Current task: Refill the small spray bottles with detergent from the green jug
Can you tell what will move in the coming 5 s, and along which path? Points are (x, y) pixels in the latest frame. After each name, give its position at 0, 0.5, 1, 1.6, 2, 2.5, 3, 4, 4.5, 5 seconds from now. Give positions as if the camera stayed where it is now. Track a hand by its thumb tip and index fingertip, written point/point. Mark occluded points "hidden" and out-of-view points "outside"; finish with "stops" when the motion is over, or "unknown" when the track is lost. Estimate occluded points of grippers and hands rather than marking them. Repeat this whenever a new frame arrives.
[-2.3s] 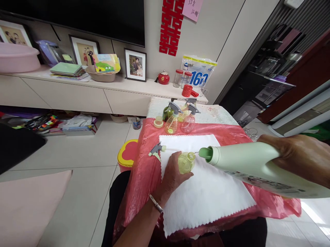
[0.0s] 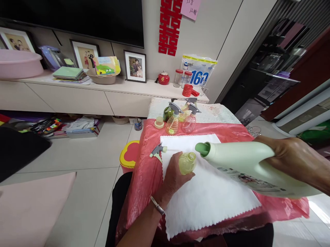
grey and green trigger spray head: (158, 150) (158, 150) (158, 150) (158, 150) (158, 150) (154, 151) (145, 145) (245, 132) (222, 121) (193, 145)
left hand: (191, 174)/(181, 153) (190, 173)/(180, 152) (192, 172)/(178, 150) (175, 175)/(179, 155) (156, 153)/(155, 149) (155, 152)/(153, 150) (153, 147)/(140, 141) (190, 163)/(189, 148) (192, 160)/(191, 152) (194, 159)/(191, 151)

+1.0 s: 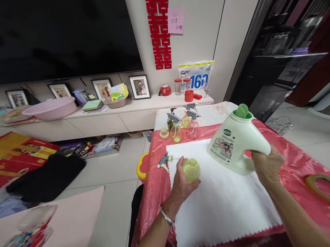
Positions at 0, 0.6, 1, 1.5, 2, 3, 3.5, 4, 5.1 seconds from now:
grey and green trigger spray head: (164, 161) (164, 161) (164, 160) (161, 162) (143, 159) (231, 134) (207, 127) (192, 153) (190, 156)
left hand: (199, 180)/(182, 158) (183, 184)/(185, 163) (163, 163)/(162, 159) (162, 163)/(160, 160) (150, 160)/(140, 155) (192, 171)/(190, 156) (195, 168)/(194, 159) (196, 166)/(193, 158) (194, 166)/(190, 159)

